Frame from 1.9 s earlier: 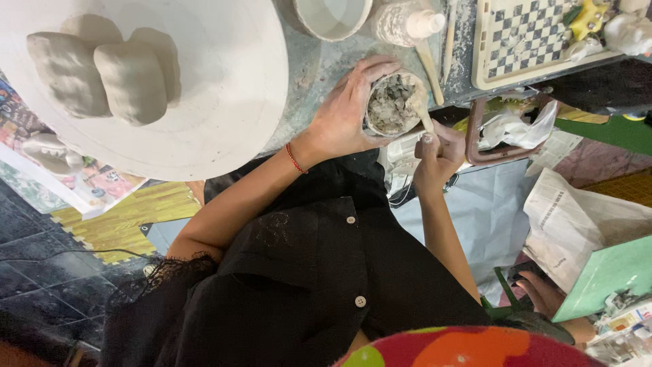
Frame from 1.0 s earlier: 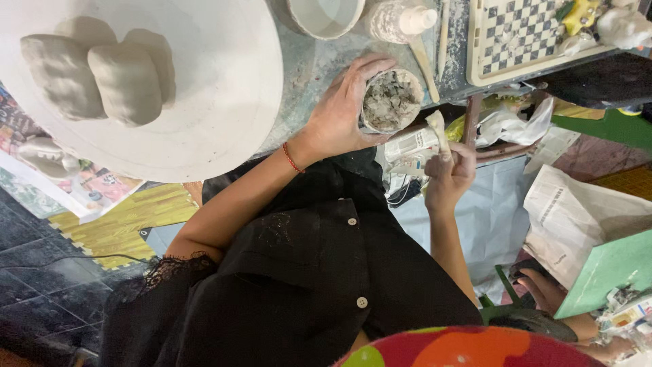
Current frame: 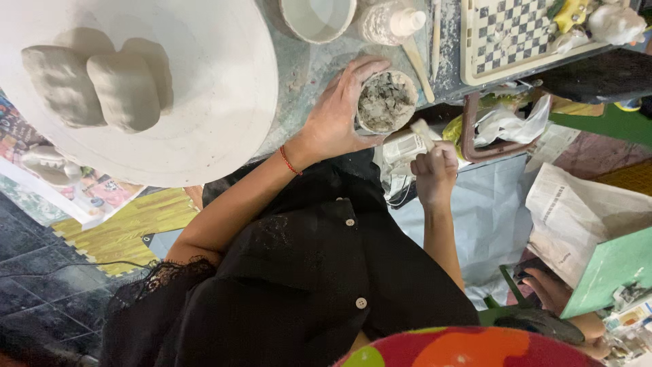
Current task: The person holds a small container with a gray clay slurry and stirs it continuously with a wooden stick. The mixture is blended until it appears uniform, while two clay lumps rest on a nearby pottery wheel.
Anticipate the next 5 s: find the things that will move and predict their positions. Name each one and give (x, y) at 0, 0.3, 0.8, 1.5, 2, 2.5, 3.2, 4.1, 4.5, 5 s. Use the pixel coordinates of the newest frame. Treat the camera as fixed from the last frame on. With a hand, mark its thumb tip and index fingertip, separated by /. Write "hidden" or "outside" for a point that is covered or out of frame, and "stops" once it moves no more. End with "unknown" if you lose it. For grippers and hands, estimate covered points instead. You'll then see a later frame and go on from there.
wooden stirring stick: (428, 142) (424, 126) (420, 134) (462, 142) (412, 125) (432, 135) (407, 138) (460, 151) (415, 125) (398, 122)
right hand: (436, 148)/(432, 150) (435, 149)/(435, 145) (430, 147)/(429, 139) (470, 162)/(469, 155) (421, 141)/(414, 129) (449, 151)/(443, 143) (415, 151)/(416, 142) (476, 172)/(473, 160) (418, 131)/(423, 128) (395, 127)/(400, 121)

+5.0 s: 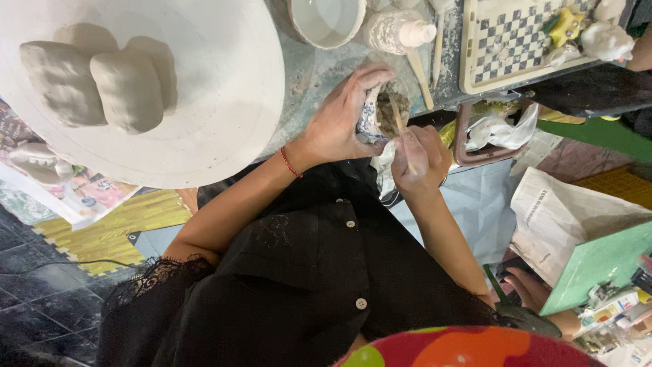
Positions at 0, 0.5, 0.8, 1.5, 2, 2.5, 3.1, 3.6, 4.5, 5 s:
wooden stirring stick: (401, 127) (399, 128) (402, 129) (430, 114) (437, 104) (380, 141) (393, 134) (369, 120) (406, 117) (410, 117)
left hand: (385, 145)/(391, 74) (392, 146)/(387, 73) (394, 144)/(379, 69) (393, 143)/(384, 71) (392, 147)/(384, 74) (391, 146)/(383, 79) (389, 148)/(382, 86) (387, 149)/(381, 83) (389, 146)/(385, 81) (387, 149)/(390, 78)
right hand: (397, 133)/(404, 127) (392, 128)/(402, 128) (407, 153)/(409, 141) (440, 120)/(434, 113) (472, 106)/(443, 106) (371, 151)/(373, 147) (454, 179)/(431, 185) (398, 158)/(388, 171) (448, 164)/(435, 173) (461, 155)/(445, 171)

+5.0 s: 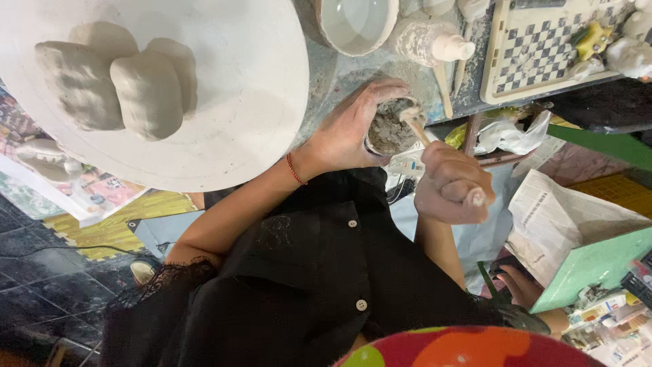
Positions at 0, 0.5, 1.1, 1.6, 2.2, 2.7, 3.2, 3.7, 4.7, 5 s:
wooden stirring stick: (420, 133) (424, 122) (413, 117) (416, 123) (405, 119) (413, 126) (420, 132) (426, 138) (412, 124) (407, 122)
right hand: (470, 176)/(450, 188) (527, 130)/(484, 155) (469, 154)/(447, 171) (480, 164)/(452, 178) (437, 151)/(429, 163) (427, 137)/(422, 152) (439, 130)/(424, 150) (486, 162)/(454, 178) (426, 171)/(417, 168) (428, 149)/(418, 161)

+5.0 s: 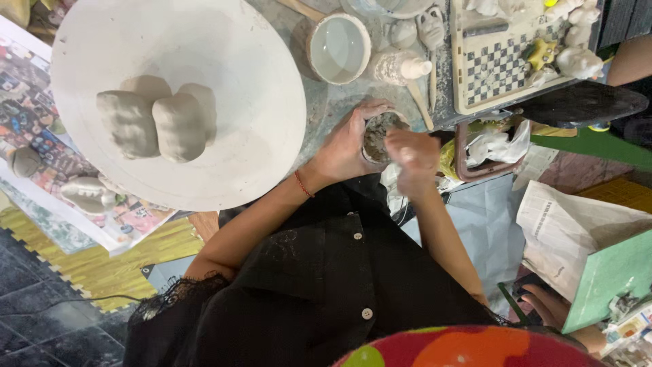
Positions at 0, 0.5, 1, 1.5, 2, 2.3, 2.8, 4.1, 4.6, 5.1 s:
wooden stirring stick: (390, 129) (404, 135) (389, 131) (398, 133) (390, 123) (404, 136) (393, 130) (407, 126) (406, 137) (400, 133)
right hand: (409, 148)/(406, 163) (476, 164)/(437, 180) (419, 149)/(410, 169) (440, 166)/(418, 183) (403, 143)/(399, 163) (454, 167)/(437, 184) (417, 145)/(414, 167) (443, 139)/(433, 160) (419, 186)/(412, 186) (390, 172)/(393, 177)

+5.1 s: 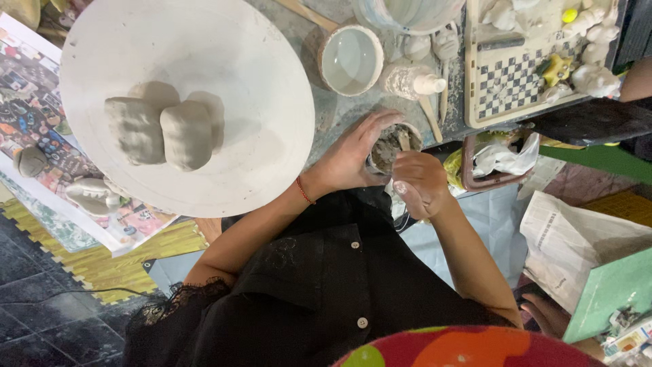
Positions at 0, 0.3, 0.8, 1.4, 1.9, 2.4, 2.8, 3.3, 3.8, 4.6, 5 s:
wooden stirring stick: (405, 144) (401, 139) (418, 154) (405, 147) (413, 144) (404, 142) (409, 151) (401, 140) (411, 158) (413, 144) (405, 142)
left hand: (389, 184)/(399, 117) (390, 182)/(400, 115) (395, 179)/(394, 112) stops
right hand: (395, 182)/(397, 188) (393, 166)/(396, 173) (439, 167)/(425, 165) (406, 166)/(414, 171) (425, 170)/(423, 151) (412, 161)/(414, 151) (420, 179)/(420, 162) (411, 167)/(411, 151) (421, 188)/(423, 174) (422, 162)/(425, 153) (417, 166)/(420, 155)

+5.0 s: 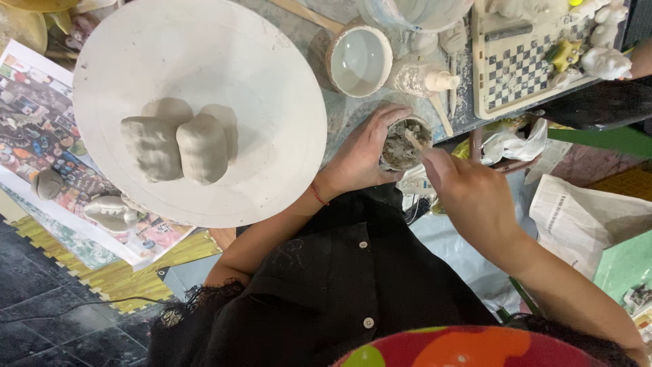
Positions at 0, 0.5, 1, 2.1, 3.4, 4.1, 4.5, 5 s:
wooden stirring stick: (416, 143) (415, 144) (445, 150) (418, 135) (413, 145) (431, 141) (420, 141) (413, 141)
right hand: (429, 166)/(432, 156) (424, 161)/(426, 149) (454, 154)/(455, 147) (435, 168)/(430, 149) (432, 180)/(422, 188) (524, 166)/(482, 167) (491, 202)/(451, 191) (487, 199)/(446, 195)

